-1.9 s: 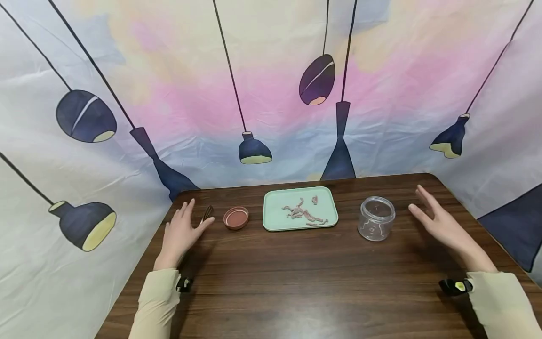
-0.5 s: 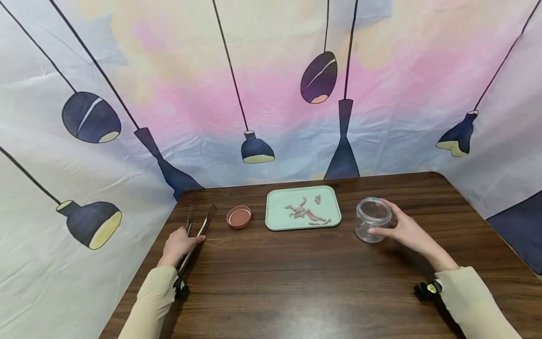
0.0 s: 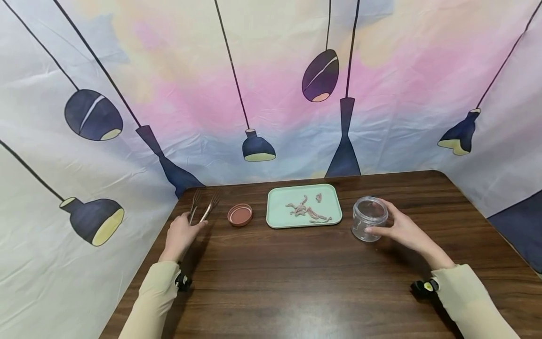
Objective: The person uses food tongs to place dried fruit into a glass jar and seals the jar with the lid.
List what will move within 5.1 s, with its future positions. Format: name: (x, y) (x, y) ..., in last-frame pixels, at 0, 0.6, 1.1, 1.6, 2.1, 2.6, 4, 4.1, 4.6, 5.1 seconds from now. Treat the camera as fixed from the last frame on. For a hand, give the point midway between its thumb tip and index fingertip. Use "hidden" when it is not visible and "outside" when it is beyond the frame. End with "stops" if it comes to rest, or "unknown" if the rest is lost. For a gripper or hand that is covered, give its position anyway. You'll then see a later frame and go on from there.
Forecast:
metal food tongs: (194, 223) (232, 205) (251, 204) (259, 208) (262, 209) (264, 210) (261, 207) (261, 205) (253, 191) (249, 176)
clear glass jar: (369, 219) (369, 220) (366, 220) (366, 221) (359, 223) (353, 226) stops
pinkish dried fruit strip: (292, 206) (292, 206) (292, 206) (292, 206) (292, 206) (296, 206) (298, 197) (297, 195) (289, 176) (288, 159)
left hand: (190, 218) (226, 202) (248, 203) (256, 208) (260, 211) (261, 212) (258, 208) (256, 205) (248, 190) (243, 176)
right hand: (368, 213) (367, 214) (364, 215) (364, 215) (357, 218) (350, 221) stops

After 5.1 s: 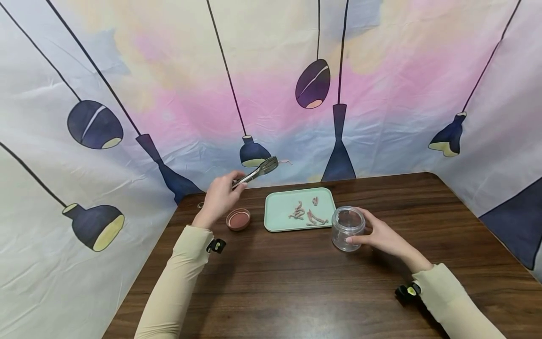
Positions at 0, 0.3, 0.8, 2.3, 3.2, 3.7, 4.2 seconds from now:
metal food tongs: (246, 180) (252, 176) (269, 175) (311, 200) (314, 209) (314, 210) (310, 207)
pinkish dried fruit strip: (283, 162) (292, 160) (313, 163) (351, 205) (353, 217) hidden hidden
left hand: (240, 180) (247, 176) (262, 176) (297, 199) (303, 208) stops

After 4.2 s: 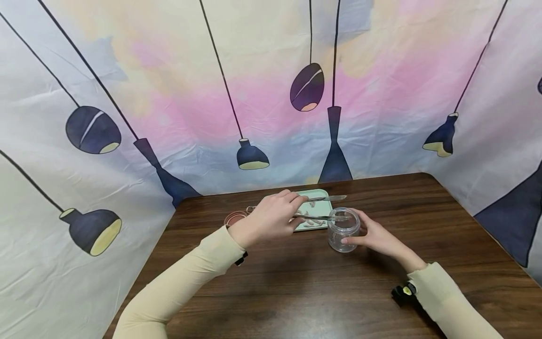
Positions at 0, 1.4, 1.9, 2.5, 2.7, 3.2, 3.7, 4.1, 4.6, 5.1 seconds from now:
metal food tongs: (305, 208) (270, 203) (267, 209) (267, 213) (267, 213) (267, 214) (268, 215) (269, 216) (270, 216) (267, 208)
left hand: (299, 209) (265, 204) (263, 209) (263, 214) (263, 214) (263, 216) (264, 217) (265, 218) (265, 218) (263, 209)

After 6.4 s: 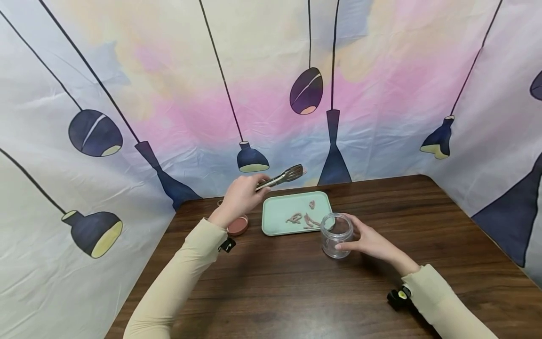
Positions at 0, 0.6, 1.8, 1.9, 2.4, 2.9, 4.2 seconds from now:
metal food tongs: (268, 184) (286, 192) (297, 219) (297, 219) (297, 220) (296, 221) (262, 212)
pinkish dried fruit strip: (301, 172) (328, 183) (337, 221) (337, 221) (337, 225) hidden hidden
left hand: (264, 185) (280, 195) (293, 222) (293, 223) (294, 224) (294, 221) (259, 211)

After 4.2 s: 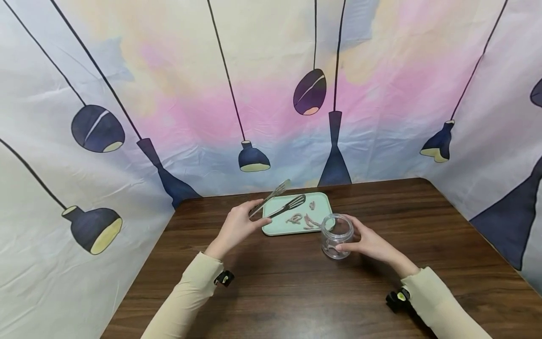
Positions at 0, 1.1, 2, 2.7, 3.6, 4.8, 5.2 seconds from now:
metal food tongs: (263, 211) (270, 229) (270, 228) (270, 224) (246, 186) (264, 163) (282, 175)
small clump of dried fruit strips: (295, 219) (295, 219) (295, 218) (294, 215) (274, 169) (300, 142) (324, 156)
left hand: (261, 210) (268, 230) (266, 229) (265, 225) (243, 185) (259, 164) (276, 177)

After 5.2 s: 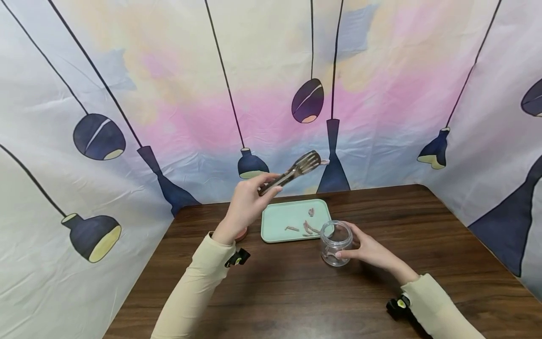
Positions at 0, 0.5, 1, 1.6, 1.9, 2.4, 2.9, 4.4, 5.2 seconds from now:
metal food tongs: (280, 181) (288, 203) (296, 223) (297, 234) (297, 235) (298, 234) (300, 231) (281, 221) (270, 228)
small clump of dried fruit strips: (321, 162) (331, 189) (338, 217) (339, 231) (339, 234) (339, 233) (335, 228) (334, 255) (334, 255)
left hand: (274, 183) (283, 205) (291, 226) (292, 237) (293, 240) (294, 238) (295, 236) (280, 221) (267, 228)

